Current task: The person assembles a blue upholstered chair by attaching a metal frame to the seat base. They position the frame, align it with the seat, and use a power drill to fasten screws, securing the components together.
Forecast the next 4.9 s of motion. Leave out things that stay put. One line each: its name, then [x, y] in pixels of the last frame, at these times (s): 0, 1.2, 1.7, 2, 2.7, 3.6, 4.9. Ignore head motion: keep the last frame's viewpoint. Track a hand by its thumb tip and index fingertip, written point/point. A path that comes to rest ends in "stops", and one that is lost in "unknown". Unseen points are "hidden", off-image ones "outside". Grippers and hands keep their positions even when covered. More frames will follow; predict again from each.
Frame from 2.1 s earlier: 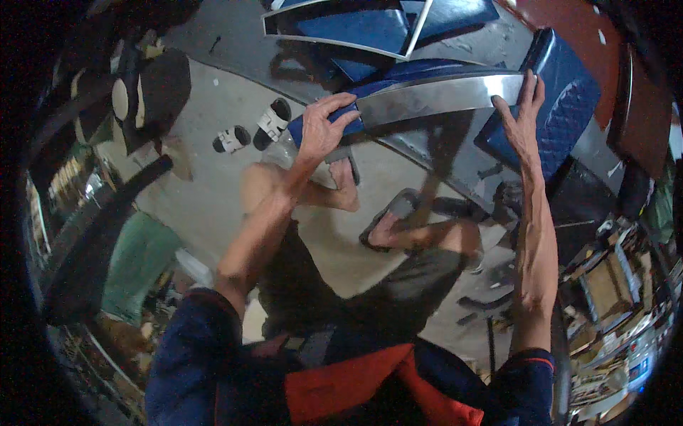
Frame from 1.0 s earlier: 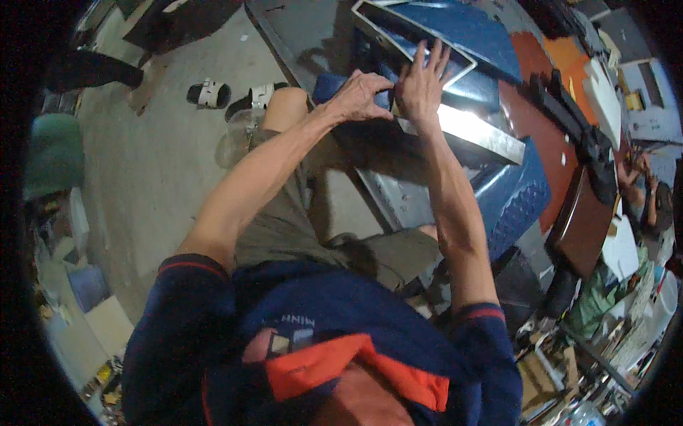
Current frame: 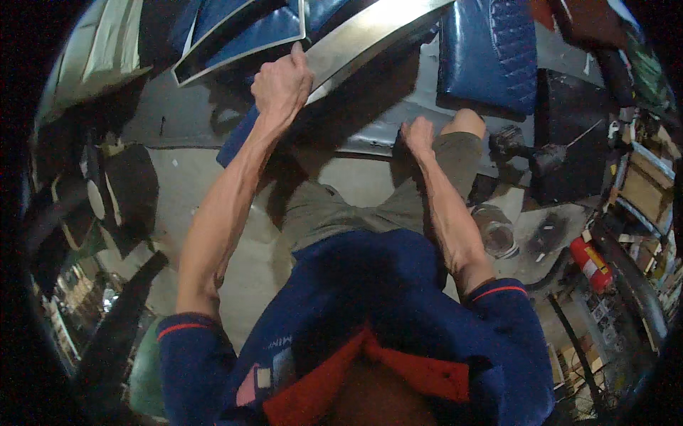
curved steel armrest frame: [374, 32] [332, 31] [314, 39] [310, 39] [304, 39] [378, 16] [389, 34]
blue upholstered chair side panel: [336, 91] [358, 72] [351, 77] [348, 78] [344, 80] [334, 79] [313, 47]
left hand: [303, 44]/[296, 65] [289, 77]/[270, 56] [277, 89]/[257, 70] [275, 91]/[254, 66] [271, 94]/[250, 71] [321, 79]/[292, 60] [283, 73]/[284, 93]
right hand: [409, 125]/[416, 127] [608, 135]/[606, 135] [607, 125]/[605, 125] [607, 123]/[604, 123] [605, 122]/[601, 123] [311, 26]/[322, 32] [328, 40]/[343, 49]

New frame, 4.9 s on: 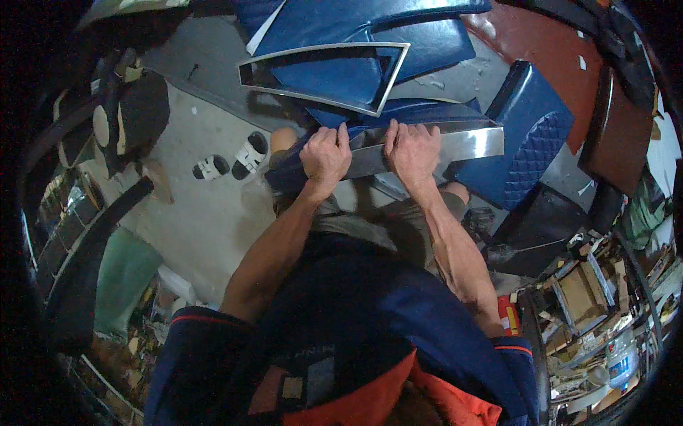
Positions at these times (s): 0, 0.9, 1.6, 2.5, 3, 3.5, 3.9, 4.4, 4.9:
curved steel armrest frame: [440, 147] [419, 131] [414, 121] [455, 121] [410, 112] [420, 114] [413, 118] [404, 106] [427, 134]
blue upholstered chair side panel: [379, 119] [362, 120] [365, 147] [364, 148] [388, 148] [399, 146] [391, 151] [406, 142] [385, 146]
cordless drill with long bit: [489, 243] [489, 243] [489, 243] [489, 243] [488, 243] [493, 246] [491, 278] [504, 263] [508, 259]
left hand: [344, 128]/[337, 141] [340, 163]/[331, 142] [339, 161]/[335, 132] [386, 130]/[365, 122] [361, 125]/[341, 121] [372, 153]/[352, 125] [370, 149]/[348, 127] [351, 141]/[338, 124] [510, 142]/[517, 132]
right hand: [394, 125]/[401, 137] [394, 108]/[403, 120] [406, 102]/[421, 103] [412, 115]/[420, 109] [465, 234]/[470, 240] [497, 235]/[496, 229] [491, 275]/[499, 265] [496, 258]/[505, 248] [496, 248]/[503, 243]

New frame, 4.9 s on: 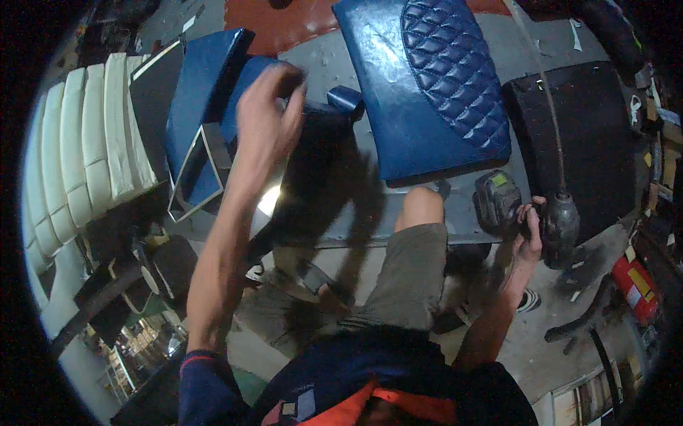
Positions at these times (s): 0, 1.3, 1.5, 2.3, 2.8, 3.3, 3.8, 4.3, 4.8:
blue quilted cushion: [427, 85] [427, 85] [415, 76] [411, 78] [434, 22] [378, 38] stops
cordless drill with long bit: [539, 216] [507, 223] [501, 219] [499, 202] [523, 197] [522, 206] [522, 276] [490, 304] [479, 307]
brass screw with washer: hidden [314, 83] hidden hidden hidden [406, 33] [321, 248] [279, 237] [276, 242]
left hand: [297, 93]/[295, 77] [322, 83]/[316, 89] [342, 143]/[341, 150] [366, 132]/[369, 133] [374, 42]/[375, 46] [354, 23]/[357, 18] [295, 282]/[295, 274] [242, 303]/[242, 296] [244, 306]/[243, 298]
right hand: [525, 214]/[531, 199] [493, 219]/[495, 213] [479, 209]/[488, 199] [493, 193]/[494, 182] [510, 195]/[512, 183] [506, 200]/[509, 185] [512, 274]/[520, 257] [479, 309]/[482, 287] [467, 311]/[470, 296]

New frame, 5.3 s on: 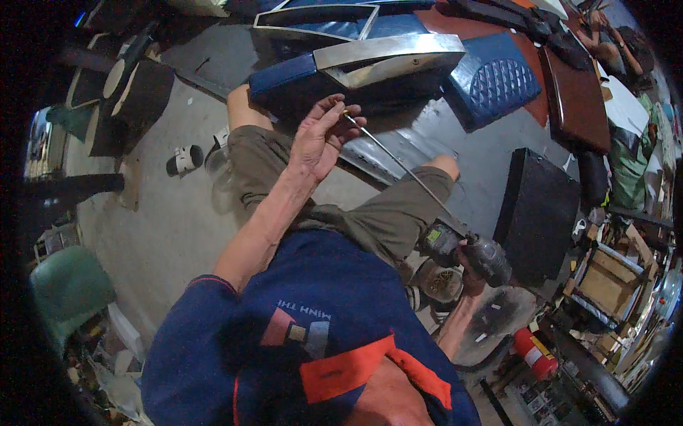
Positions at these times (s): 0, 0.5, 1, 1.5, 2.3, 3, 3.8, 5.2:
blue upholstered chair side panel: [357, 93] [357, 93] [357, 93] [357, 93] [347, 103] [353, 109] [339, 110] [353, 100]
cordless drill with long bit: [472, 253] [474, 235] [479, 224] [481, 213] [473, 210] [473, 200] [473, 200] [466, 210]
brass screw with washer: [343, 112] [370, 95] [378, 80] [397, 86] [415, 92] [429, 94] [429, 94] [398, 85]
left hand: [335, 107]/[342, 98] [388, 81]/[390, 73] [424, 78]/[422, 73] [416, 84]/[416, 90] [308, 88]/[298, 61] [319, 88]/[309, 63] [317, 49]/[316, 57] [331, 74]/[328, 52]
right hand: [458, 257]/[468, 240] [458, 238]/[459, 234] [459, 230]/[466, 222] [454, 218]/[460, 211] [456, 216]/[465, 209] [452, 235]/[453, 237] [341, 34]/[349, 21] [456, 208]/[465, 207]

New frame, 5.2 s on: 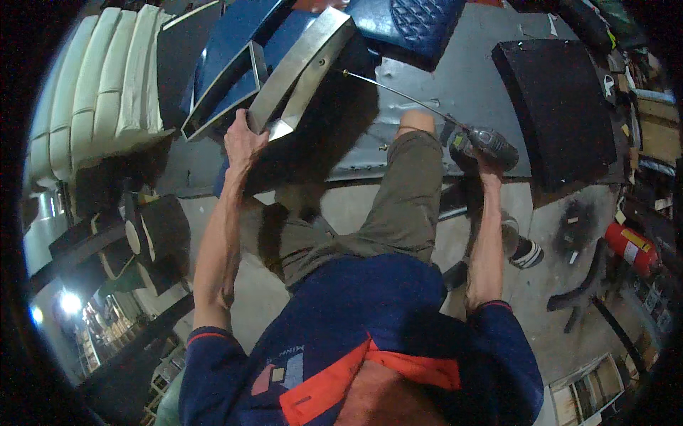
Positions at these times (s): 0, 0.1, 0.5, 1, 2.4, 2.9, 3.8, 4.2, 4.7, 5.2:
curved steel armrest frame: [301, 72] [299, 70] [294, 69] [286, 61] [330, 117] [334, 149] [321, 140] [327, 150] [330, 152] [321, 141]
blue upholstered chair side panel: [309, 122] [308, 121] [307, 120] [304, 113] [313, 156] [305, 127] [300, 129] [306, 129] [304, 126] [297, 125]
cordless drill with long bit: [482, 147] [484, 146] [512, 163] [517, 157] [550, 154] [552, 120] [563, 180] [558, 149] [548, 112] [536, 77]
brass screw with washer: [344, 72] [342, 68] [389, 41] [452, 14] hidden hidden [290, 274] [299, 255] [310, 232] [321, 210]
left hand: [265, 127]/[247, 113] [262, 127]/[245, 112] [255, 127]/[242, 112] [232, 125]/[220, 107] [252, 128]/[252, 130] [237, 139]/[242, 153] [239, 151]/[246, 158] [235, 150]/[244, 158] [234, 148]/[243, 158] [233, 152]/[239, 162]
right hand: [474, 148]/[485, 140] [474, 151]/[482, 144] [502, 167]/[499, 166] [508, 152]/[507, 151] [543, 154]/[544, 145] [553, 124]/[543, 120] [607, 164]/[596, 177] unknown

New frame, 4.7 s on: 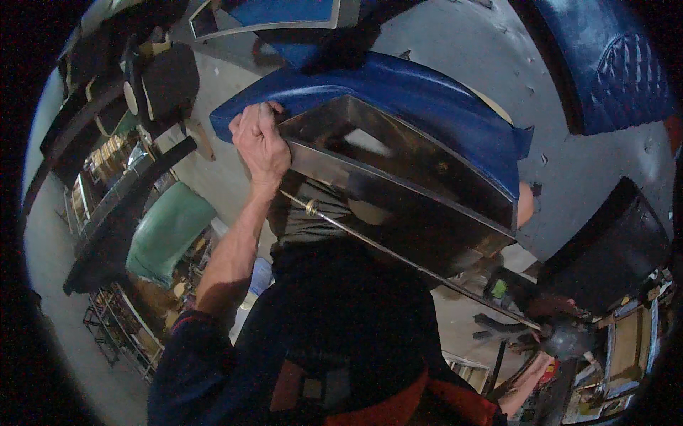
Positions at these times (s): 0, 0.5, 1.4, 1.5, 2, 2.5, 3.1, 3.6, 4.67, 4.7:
curved steel armrest frame: [397, 181] [395, 178] [385, 174] [385, 174] [383, 174] stops
blue upholstered chair side panel: [384, 91] [374, 82] [370, 82] [371, 82] [368, 82] stops
cordless drill with long bit: [585, 292] [612, 269] [589, 240] [589, 242] [582, 233] [574, 237] [567, 231] [565, 236] [556, 230] [556, 230]
brass screw with washer: [329, 161] [353, 141] [320, 149] [319, 149] [317, 145] [314, 140] [310, 139] [310, 141] [302, 134] [302, 133]

